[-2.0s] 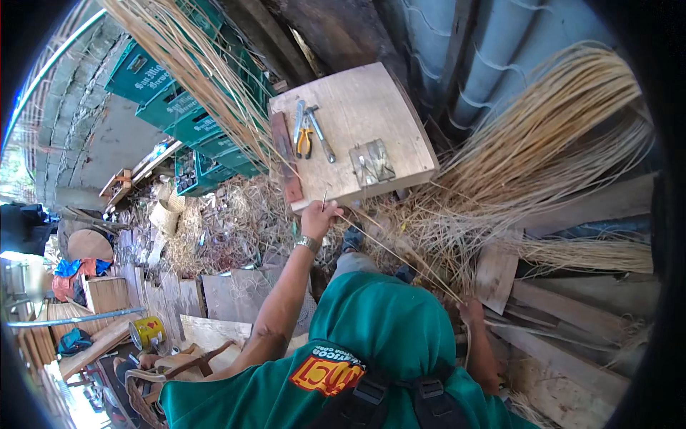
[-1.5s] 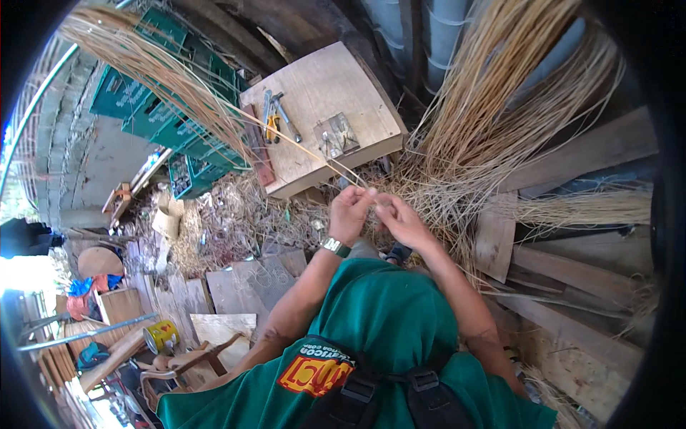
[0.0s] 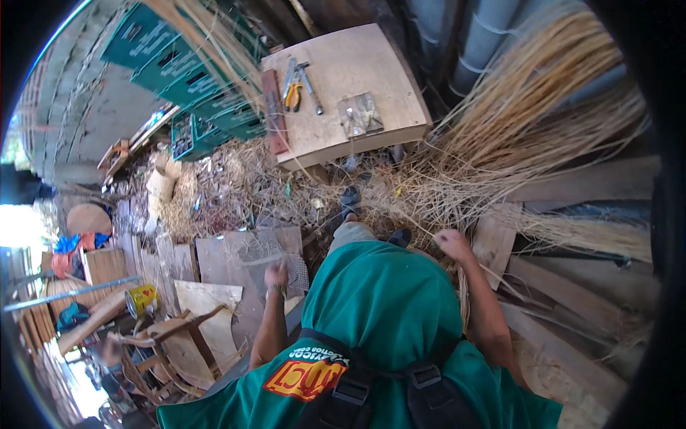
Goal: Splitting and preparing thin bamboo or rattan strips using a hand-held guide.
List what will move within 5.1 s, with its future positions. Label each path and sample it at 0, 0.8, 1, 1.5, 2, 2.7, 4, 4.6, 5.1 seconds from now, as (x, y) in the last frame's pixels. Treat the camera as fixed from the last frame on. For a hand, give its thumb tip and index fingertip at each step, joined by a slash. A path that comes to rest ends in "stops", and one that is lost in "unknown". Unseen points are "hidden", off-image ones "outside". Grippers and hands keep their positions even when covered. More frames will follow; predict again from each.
thin rattan strip: (397, 214) (399, 225) (379, 208) (397, 178) (398, 132) (343, 92) (346, 103) (345, 95) (365, 154)
small metal hand tool: hidden hidden hidden hidden hidden (303, 33) hidden (351, 121) (351, 124)
left hand: (289, 260)/(286, 267) (289, 191)/(286, 192) (318, 194)/(314, 194) (320, 87)/(308, 86) outside (314, 33)/(313, 42) (342, 91)/(339, 90) (346, 122)/(343, 122) (347, 124)/(341, 124)
right hand: (440, 242)/(438, 240) (501, 281)/(504, 282) (429, 208)/(429, 204) (478, 293)/(477, 294) (409, 190)/(407, 196) (368, 154)/(368, 157) (365, 151)/(368, 153) (364, 148)/(363, 154) (396, 254)/(395, 262)

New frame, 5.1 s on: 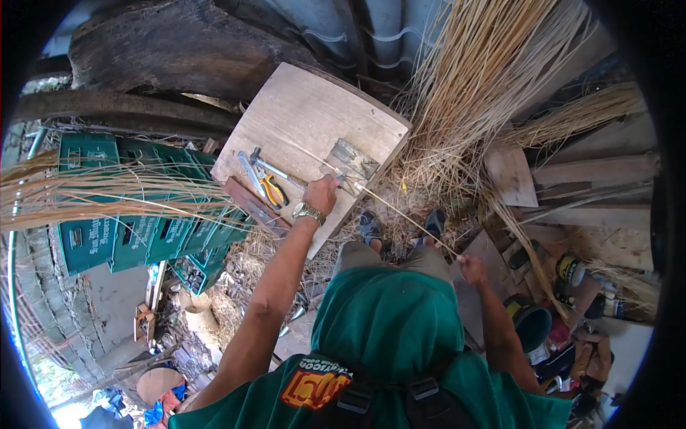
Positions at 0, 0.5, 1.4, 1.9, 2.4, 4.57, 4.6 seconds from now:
thin rattan strip: (370, 193) (325, 166) (352, 184) (387, 210) (370, 193) hidden hidden
left hand: (336, 181)/(331, 184) (333, 181)/(328, 183) (334, 182)/(329, 185) (335, 181)/(330, 183) (336, 179)/(331, 181) (337, 189)/(344, 164) (336, 187)/(343, 164)
right hand: (452, 252)/(454, 256) (359, 194)/(363, 198) (380, 197)/(384, 194) (466, 273)/(466, 269) (380, 206)/(384, 201) (476, 323)/(477, 323) (472, 317)/(473, 319)

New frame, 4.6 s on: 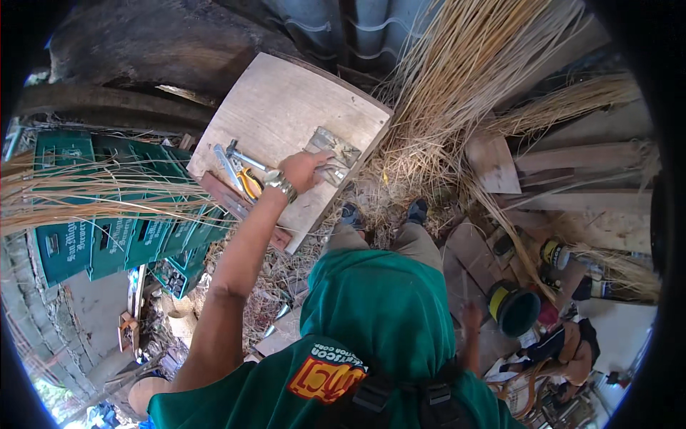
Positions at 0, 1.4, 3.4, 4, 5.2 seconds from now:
small metal hand tool: (330, 167) hidden hidden hidden (272, 278)
left hand: (320, 178)/(327, 154) (283, 288)/(276, 292) (345, 300)/(345, 296) (329, 293)/(333, 299) (273, 272)/(278, 272)
right hand: (466, 307)/(467, 308) (576, 172)/(575, 174) unknown

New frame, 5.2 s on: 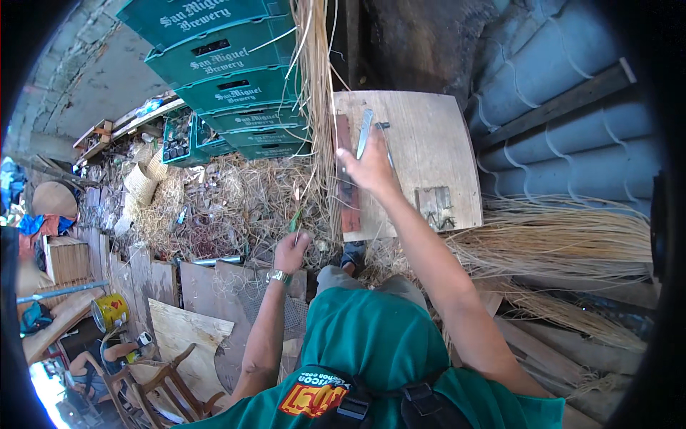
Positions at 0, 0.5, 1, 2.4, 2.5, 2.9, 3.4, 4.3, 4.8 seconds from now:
thin rattan strip: hidden hidden hidden (323, 212) (334, 224) (364, 254) (365, 275) (377, 243) (415, 274)
small metal hand tool: (297, 236) hidden hidden (273, 170) (261, 161) (263, 134) (288, 131) (369, 129) hidden
bundle of rattan strips: (316, 86) (265, 54) (255, 130) (288, 91) (272, 81) (274, 64) (346, 28) stops
left hand: (307, 234)/(304, 236) (279, 92)/(270, 97) (273, 161)/(280, 166) (285, 175)/(289, 181) (272, 166)/(272, 172) (275, 135)/(272, 143) (318, 146)/(314, 146) (393, 152)/(396, 151) (414, 280)/(412, 277)
right hand: (343, 154)/(368, 130) (347, 240)/(342, 228) (308, 197)/(305, 189) (356, 250)/(352, 259) (392, 276)/(388, 283) (426, 334)/(423, 337) (449, 358)/(446, 363) (432, 372)/(432, 373) (426, 367)/(423, 368)

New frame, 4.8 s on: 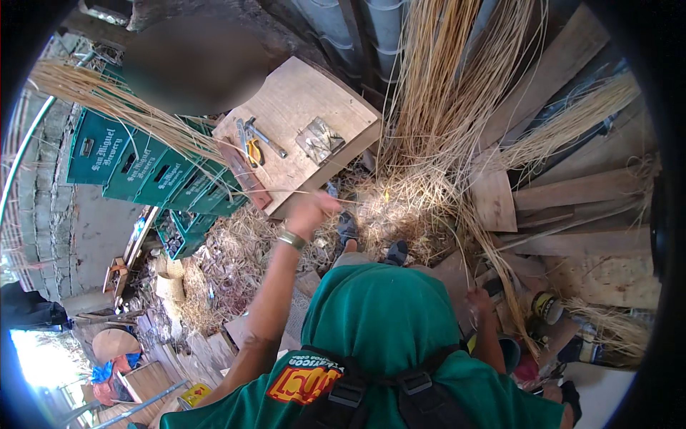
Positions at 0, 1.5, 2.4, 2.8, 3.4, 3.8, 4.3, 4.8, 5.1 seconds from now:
thin rattan strip: (359, 204) (316, 144) (316, 150) (322, 157) (354, 200) (327, 169) (349, 192) (322, 156) (344, 186)
small metal hand tool: hidden (286, 127) (300, 144) (316, 157) (310, 152) (307, 154) (309, 151) stops
left hand: (329, 204)/(332, 204) (303, 131)/(304, 130) (301, 142)/(304, 150) (312, 159)/(312, 165) (310, 154)/(308, 158) (314, 153)/(312, 156) (302, 156)/(300, 158) (310, 153)/(307, 156) (310, 153)/(307, 157)
right hand: (466, 289)/(465, 292) (332, 163)/(332, 171) (334, 169)/(334, 164) (341, 173)/(341, 172) (425, 295)/(427, 293) (361, 192)/(368, 185) (439, 321)/(444, 320) (333, 164)/(337, 177) (390, 262)/(394, 264)

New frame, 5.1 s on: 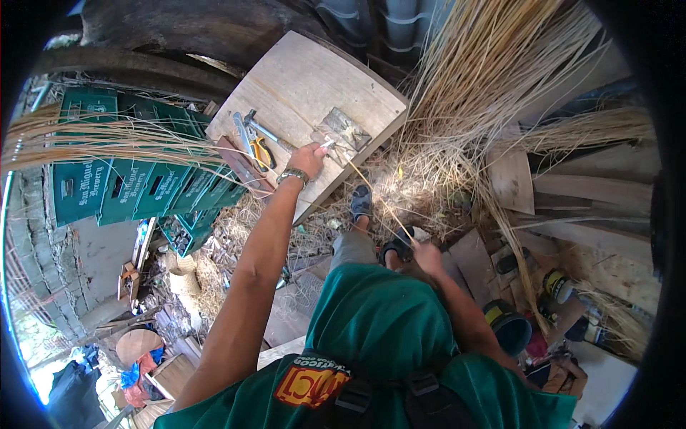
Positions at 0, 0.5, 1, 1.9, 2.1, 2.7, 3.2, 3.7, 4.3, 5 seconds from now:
thin rattan strip: (364, 180) (367, 166) (384, 202) (396, 214) (432, 263) hidden hidden (441, 218) (471, 107) hidden
small metal hand tool: (326, 145) (335, 140) (327, 144) (333, 141) (324, 143) (327, 142) hidden hidden (163, 89) (387, 193)
left hand: (323, 149)/(319, 151) (319, 149)/(316, 151) (323, 148)/(319, 150) (323, 145)/(318, 147) (323, 147)/(318, 149) (321, 152)/(329, 137) (299, 154)/(296, 148) (433, 227)/(434, 209) (178, 79)/(185, 84) (386, 201)/(380, 201)
right hand: (415, 254)/(419, 254) (391, 199)/(397, 194) (453, 294)/(455, 292) (433, 266)/(437, 268) (477, 349)/(480, 348) (452, 303)/(452, 303) (470, 273)/(469, 267) (450, 240)/(443, 232) (626, 264)/(624, 262) unknown

